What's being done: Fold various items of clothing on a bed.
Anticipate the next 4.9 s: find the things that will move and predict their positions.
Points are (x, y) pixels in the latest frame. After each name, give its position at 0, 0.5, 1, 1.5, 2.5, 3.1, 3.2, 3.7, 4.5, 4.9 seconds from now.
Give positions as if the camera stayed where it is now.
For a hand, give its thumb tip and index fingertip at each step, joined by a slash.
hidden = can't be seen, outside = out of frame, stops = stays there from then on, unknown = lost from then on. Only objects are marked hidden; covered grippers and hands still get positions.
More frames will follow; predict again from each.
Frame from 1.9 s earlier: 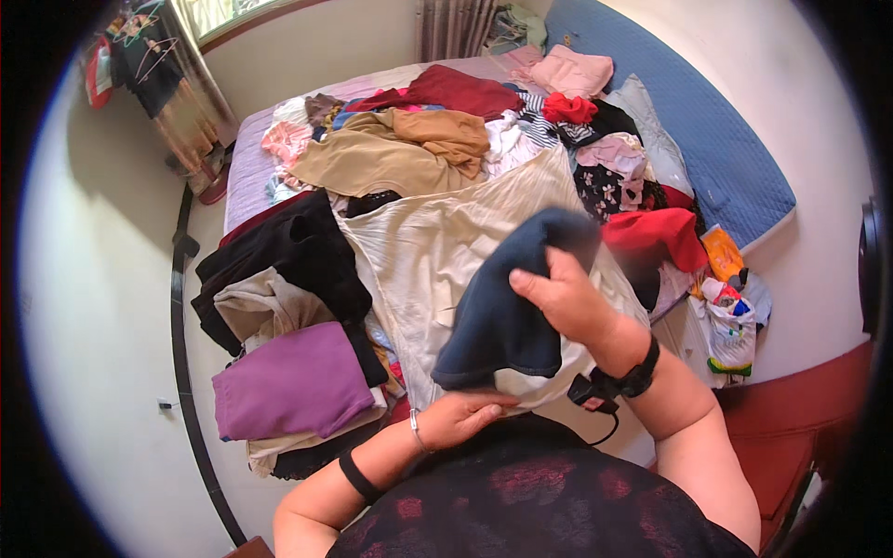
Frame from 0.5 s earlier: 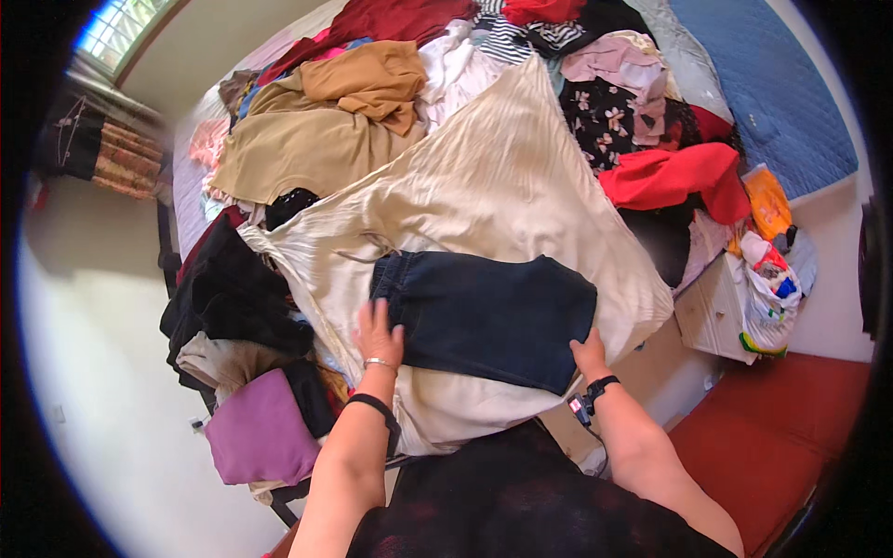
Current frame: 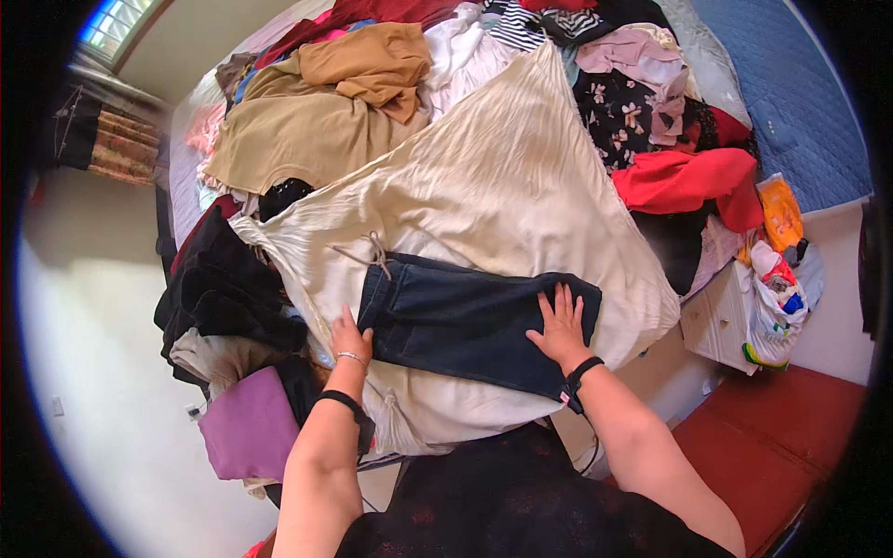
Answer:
purple pants: (248, 427) (248, 427) (248, 427) (248, 427) (229, 458) (380, 382) (447, 340) (485, 317) (475, 320) (475, 320)
left hand: (369, 328)/(350, 310) (433, 304)/(429, 272) (437, 303)/(431, 272) (404, 429)/(401, 400) (282, 465)/(297, 447) (268, 374)/(295, 340) (306, 343)/(347, 316) (410, 304)/(384, 297) (438, 323)/(432, 290) (444, 317)/(437, 284)
right hand: (532, 332)/(542, 291) (533, 317)/(542, 283) (539, 316)/(547, 284) (536, 383)/(548, 354) (205, 508)/(191, 476) (521, 436)/(523, 375) (562, 389)/(569, 346) (563, 343)/(594, 315) (523, 331)/(533, 303) (521, 329)/(532, 303)

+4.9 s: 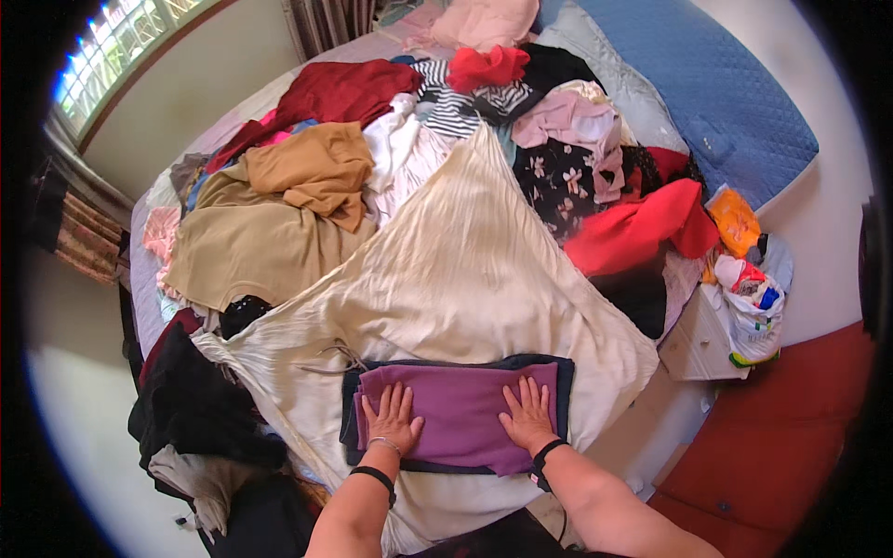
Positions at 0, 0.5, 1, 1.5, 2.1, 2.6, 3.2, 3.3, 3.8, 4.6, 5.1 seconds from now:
dark red long-sleeved top: (339, 91) (339, 91) (339, 91) (350, 94) (384, 74) (394, 370) (462, 441) (458, 457) (365, 389) (500, 495) (536, 475)
left hand: (422, 420)/(409, 389) (375, 410)/(364, 382) (285, 346)/(262, 347) (286, 347)/(263, 350) (286, 345)/(264, 348) (285, 343)/(265, 340) (290, 471)/(337, 434) (278, 456)/(303, 436) unknown
right hand: (502, 417)/(508, 389) (519, 426)/(516, 395) (592, 168)/(576, 160) (380, 130)/(372, 125) (367, 61)/(360, 54) (487, 398)/(506, 404) unknown

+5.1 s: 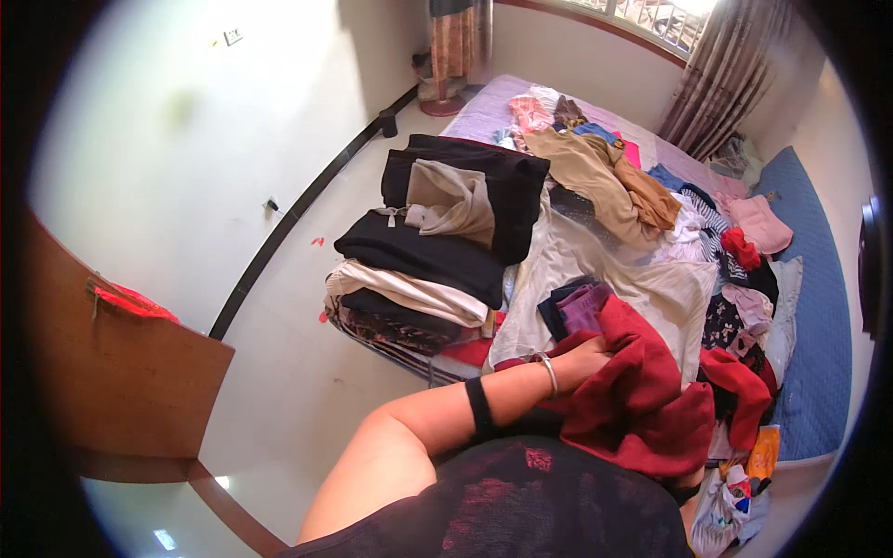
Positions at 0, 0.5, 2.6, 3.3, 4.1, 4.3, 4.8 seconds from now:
dark red long-sleeved top: (635, 391) (625, 401) (649, 319) (584, 353) (579, 358) stops
left hand: (627, 359)/(640, 345) (627, 399)/(654, 391) (658, 202)/(654, 191) (505, 337)/(511, 316) (478, 343)/(475, 335) (487, 341)/(473, 336) (469, 309)/(466, 320)
right hand: (643, 408)/(651, 383) (649, 403)/(656, 392) (752, 301)/(755, 299) (582, 455)/(590, 453) (603, 451)/(601, 451) (604, 453)/(600, 457) (625, 451)/(612, 457)

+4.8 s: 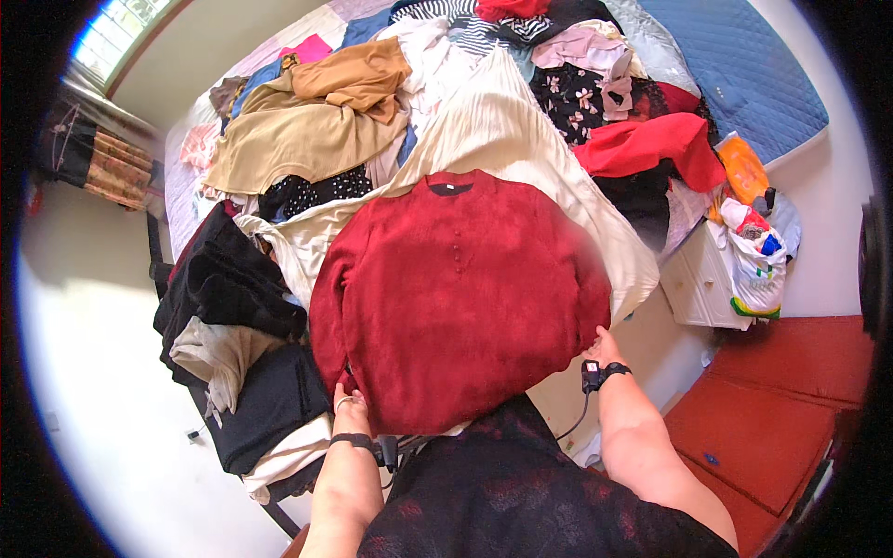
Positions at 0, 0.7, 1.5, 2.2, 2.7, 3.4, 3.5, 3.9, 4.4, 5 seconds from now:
dark red long-sleeved top: (456, 300) (462, 296) (466, 299) (464, 293) (456, 297) (453, 292) (453, 293) (457, 296) (459, 308) (452, 234)
left hand: (335, 380)/(346, 382) (179, 285)/(182, 279) (388, 320)/(371, 286) (371, 318)/(358, 288) (357, 293)/(352, 282) (353, 252)/(353, 251) (353, 241)/(356, 243) (372, 347)/(347, 338) (371, 422)/(377, 422) (351, 265)/(340, 266)
right hand: (598, 326)/(593, 333) (585, 337)/(576, 353) (588, 339)/(580, 344) (673, 263)/(682, 254) (478, 293)/(469, 284) (534, 287)/(533, 266) (534, 287)/(531, 265) (569, 309)/(569, 297) (567, 381)/(559, 370) (558, 241)/(567, 233)

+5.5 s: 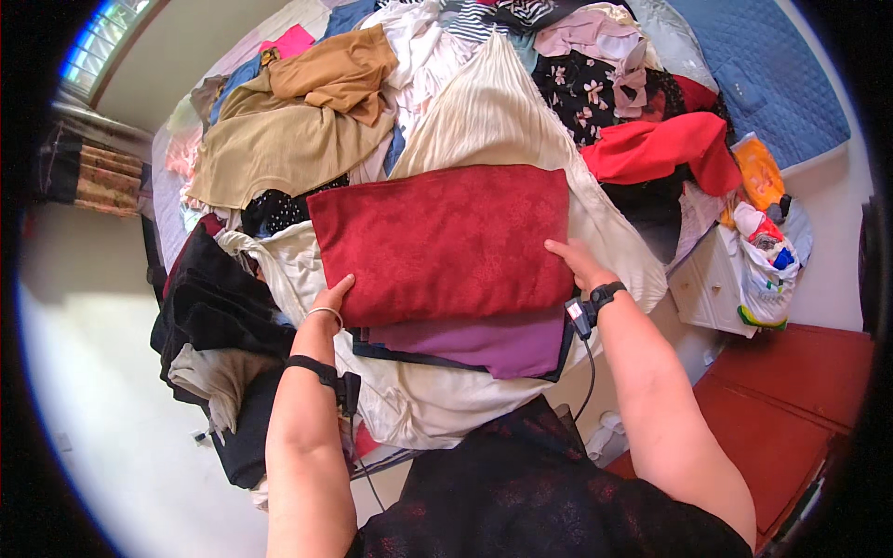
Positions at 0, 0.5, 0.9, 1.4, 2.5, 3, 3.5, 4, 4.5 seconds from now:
dark red long-sleeved top: (444, 246) (459, 285) (449, 302) stops
left hand: (348, 275)/(349, 280) (320, 294)/(329, 277) (389, 315)/(377, 286) (411, 292)/(391, 257) (411, 327)/(384, 286) (412, 318)/(385, 281) (320, 434)/(302, 414) (214, 362)/(198, 378) (207, 381)/(206, 374)
right hand: (551, 245)/(545, 240) (602, 308)/(596, 280) (545, 338)/(565, 306) (516, 296)/(527, 262) (459, 340)/(461, 289) (462, 335)/(464, 282) (501, 383)/(494, 340) (517, 433)/(521, 409) (548, 435)/(551, 415)

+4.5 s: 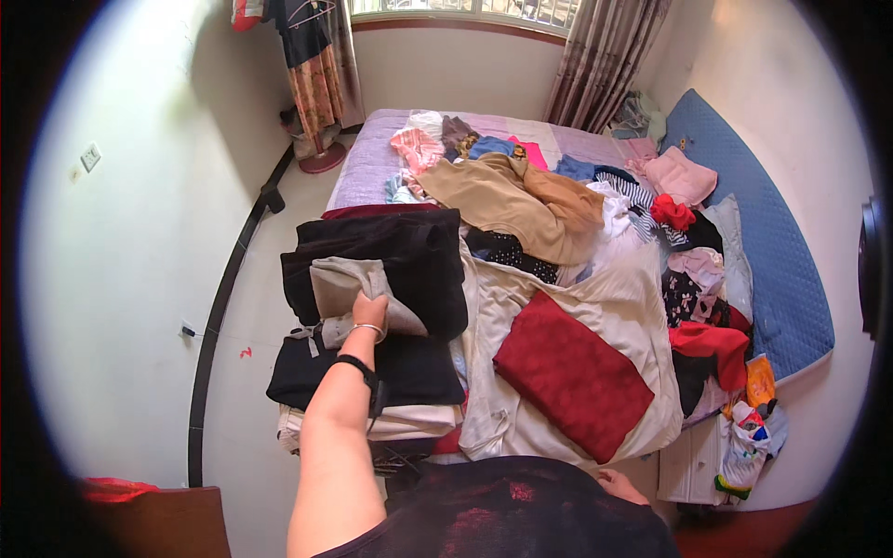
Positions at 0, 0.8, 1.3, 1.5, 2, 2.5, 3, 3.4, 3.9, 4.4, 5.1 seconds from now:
gray-beige sweatpants: (360, 297) (606, 432) (628, 347) (643, 312) (572, 386) (573, 386) (583, 384) (581, 380) stops
left hand: (381, 299)/(371, 295) (553, 476)/(595, 456) (552, 338)/(566, 323) (583, 307)/(600, 299) (530, 405)/(542, 397) (538, 347)/(510, 329) (560, 348)/(554, 335) (527, 336)/(518, 311) (538, 395)/(545, 372) (488, 453)/(490, 435) (449, 362)/(446, 353)
right hand: (598, 484)/(600, 475) (644, 377)/(611, 392) (693, 341)/(688, 318) (705, 344)/(703, 320) (622, 440)/(621, 437) (625, 425)/(624, 419) (628, 421)/(633, 411) (633, 429)/(645, 417) (602, 444)/(608, 417) (592, 453)/(599, 424) (584, 468)/(585, 457)

